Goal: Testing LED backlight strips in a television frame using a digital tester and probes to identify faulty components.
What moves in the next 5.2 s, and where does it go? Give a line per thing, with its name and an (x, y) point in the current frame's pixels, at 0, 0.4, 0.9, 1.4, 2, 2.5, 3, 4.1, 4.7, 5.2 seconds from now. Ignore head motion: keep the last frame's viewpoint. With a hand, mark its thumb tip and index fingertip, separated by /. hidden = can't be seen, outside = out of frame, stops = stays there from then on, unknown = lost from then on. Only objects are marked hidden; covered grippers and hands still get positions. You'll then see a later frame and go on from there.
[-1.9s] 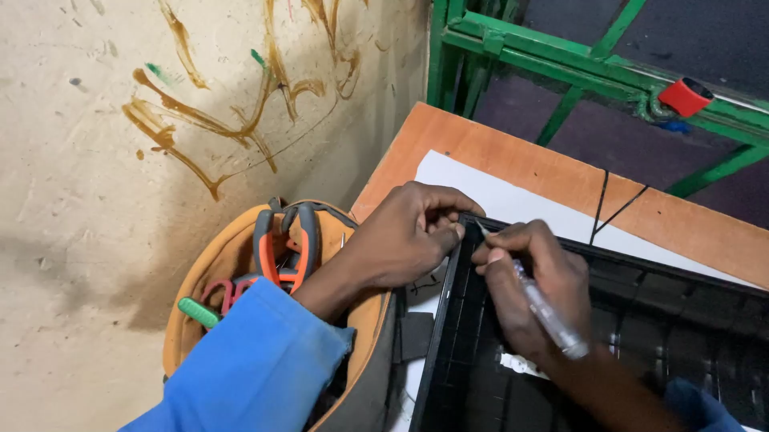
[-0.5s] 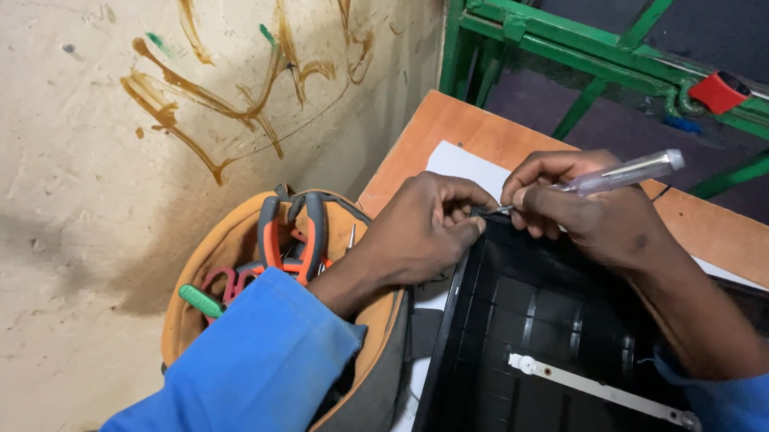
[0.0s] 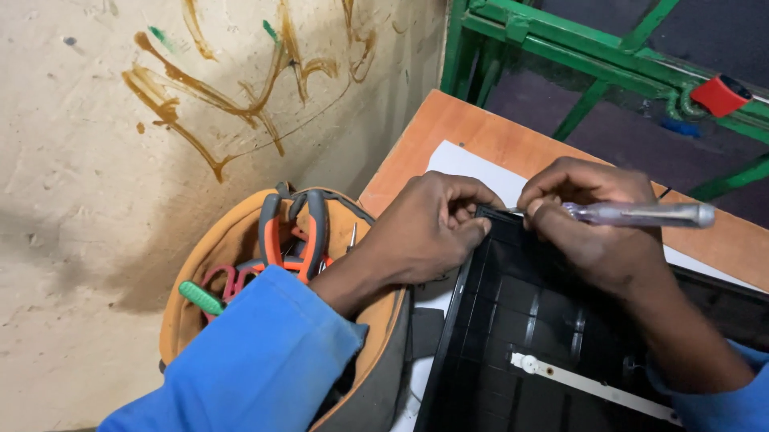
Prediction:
clear-handled tester screwdriver: (619, 214) (608, 180) (582, 175) (622, 198) (582, 181) (609, 191) (609, 185) (572, 178) (579, 182) (582, 182)
left hand: (482, 222)/(505, 226) (476, 221)/(499, 230) (483, 225)/(502, 225) (477, 226)/(496, 228) (474, 226)/(492, 231) (472, 227)/(494, 229) (473, 225)/(491, 231) (476, 231)/(489, 222) stops
right hand: (539, 208)/(522, 210) (534, 198)/(515, 208) (509, 197)/(502, 216) (541, 200)/(526, 204) (522, 207)/(501, 217) (531, 199)/(516, 205) (536, 195)/(520, 201) (507, 204)/(494, 211) (511, 202)/(499, 208) (513, 199)/(501, 201)

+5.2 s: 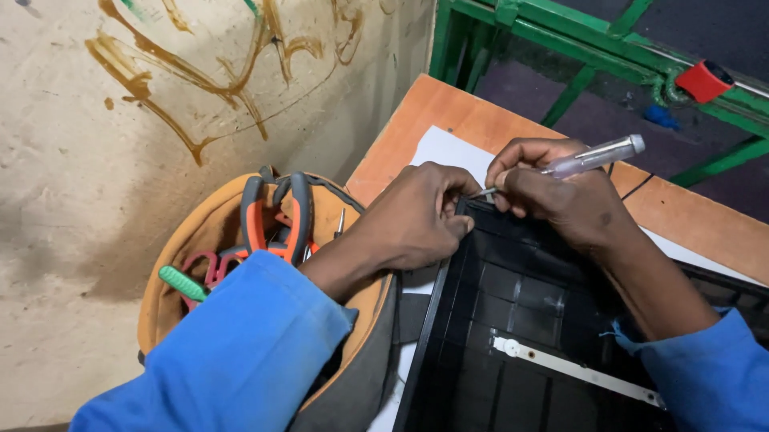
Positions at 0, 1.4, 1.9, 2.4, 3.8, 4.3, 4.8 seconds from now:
left hand: (466, 220)/(476, 208) (463, 203)/(476, 205) (456, 208)/(472, 209) (455, 210)/(468, 208) (455, 208)/(458, 218) (454, 212)/(465, 209) (461, 216)/(471, 208)

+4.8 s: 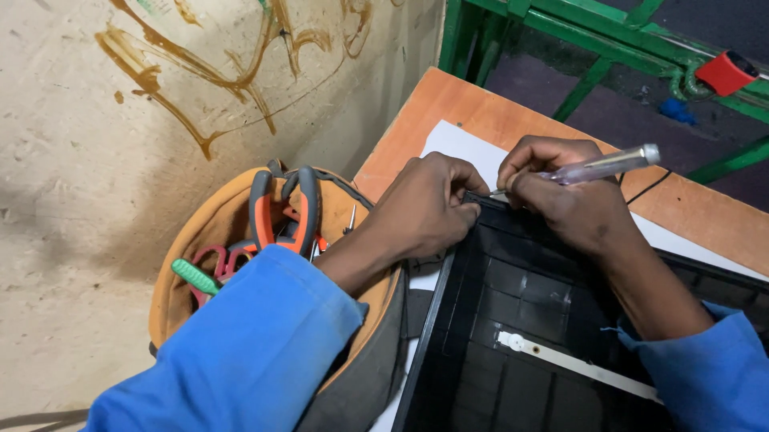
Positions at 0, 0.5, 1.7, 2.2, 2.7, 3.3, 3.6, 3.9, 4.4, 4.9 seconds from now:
clear-handled tester screwdriver: (583, 170) (596, 157) (557, 278) (554, 277) (536, 277) (543, 267) (537, 265) (544, 263) (586, 254) (591, 249)
left hand: (470, 211)/(480, 203) (480, 215)/(496, 204) (482, 212)/(494, 197) (479, 199)/(494, 201) (473, 192)/(490, 204) (475, 202)/(494, 195) (471, 203)/(492, 200) (468, 197)/(490, 199) (457, 196)/(467, 196) (444, 205)/(463, 183)
right hand: (511, 187)/(494, 185) (533, 178)/(512, 187) (513, 226)/(510, 225) (512, 222)/(510, 221) (500, 224)/(499, 222) (501, 218)/(503, 215) (500, 214)/(495, 216) (501, 220)/(499, 210) (534, 212)/(529, 207) (532, 211)/(527, 208)

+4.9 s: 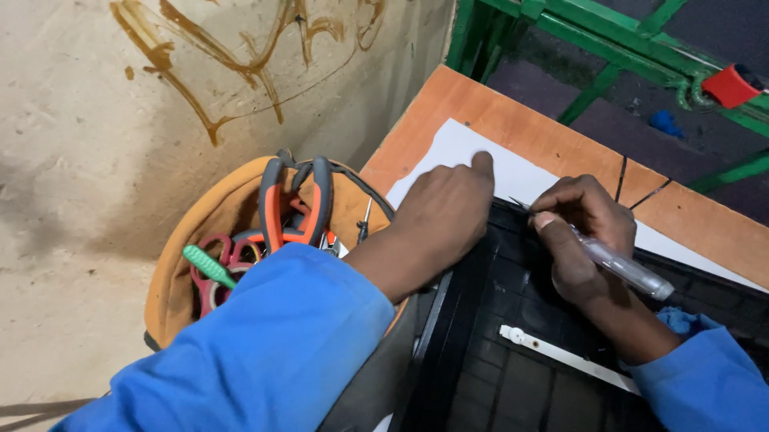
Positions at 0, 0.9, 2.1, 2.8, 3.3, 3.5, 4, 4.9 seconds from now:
clear-handled tester screwdriver: (601, 253) (588, 271) (569, 278) (594, 274) (564, 83) (520, 89) (495, 103) (518, 101)
left hand: (452, 204)/(472, 183) (515, 196)/(528, 187) (504, 201)/(524, 188) (506, 202)/(520, 193) (508, 203)/(519, 190) (507, 200)/(517, 189) (504, 200)/(484, 186) (508, 200)/(521, 192)
right hand: (543, 214)/(538, 211) (543, 221)/(553, 217) (531, 217)/(542, 217) (544, 215)/(551, 210) (527, 132)/(528, 155) (504, 134)/(516, 154) (491, 143)/(514, 168) (509, 144)/(531, 168)

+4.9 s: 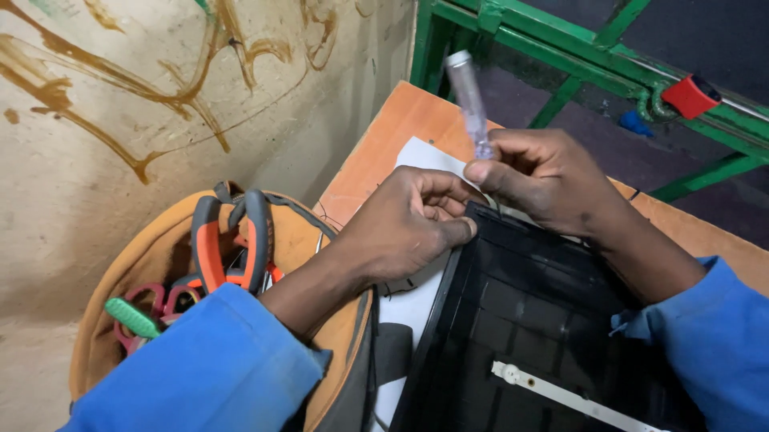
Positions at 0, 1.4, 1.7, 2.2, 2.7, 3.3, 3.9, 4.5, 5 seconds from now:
clear-handled tester screwdriver: (475, 122) (493, 113) (507, 99) (478, 213) (465, 189) (646, 142) outside hidden outside
thin black adhesive strip: hidden hidden hidden hidden hidden (571, 220) outside hidden outside
left hand: (472, 228)/(485, 219) (472, 230)/(482, 208) (473, 227)/(482, 214) (468, 247)/(482, 217) (461, 254)/(431, 222) (465, 249)/(484, 216) (461, 251)/(509, 211) outside/(768, 279) outside
right hand: (468, 168)/(494, 192) (476, 161)/(497, 180) (502, 139)/(487, 145) (507, 225)/(522, 235) (496, 212)/(518, 212) (599, 206)/(597, 215) outside unknown

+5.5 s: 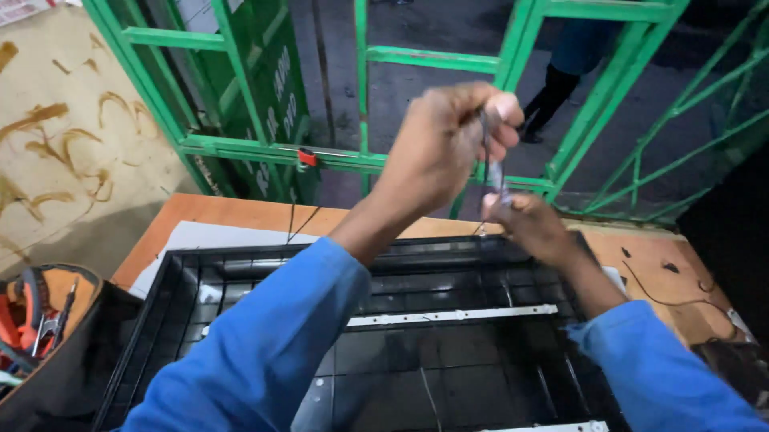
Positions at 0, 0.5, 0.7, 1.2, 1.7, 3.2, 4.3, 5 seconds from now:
clear-handled tester screwdriver: (497, 182) outside outside outside outside (566, 320) (663, 282) (635, 309)
black TV back frame with LED strips: (379, 360) (379, 360) (379, 360) (379, 360) (379, 360) (407, 392) (377, 388) (386, 377)
thin black adhesive strip: (485, 162) (662, 187) (658, 222) (669, 246) (678, 265) (662, 275) stops
left hand: (501, 104)/(516, 126) (524, 147)/(536, 155) (561, 245)/(569, 208) (554, 269)/(550, 275) (521, 266)/(528, 262) (191, 261)/(192, 266) (380, 258)/(364, 252) (370, 243)/(356, 244)
right hand: (488, 207)/(497, 219) outside/(757, 162) outside outside outside (567, 332)/(567, 303) (640, 288)/(630, 303) (640, 331)/(636, 332)

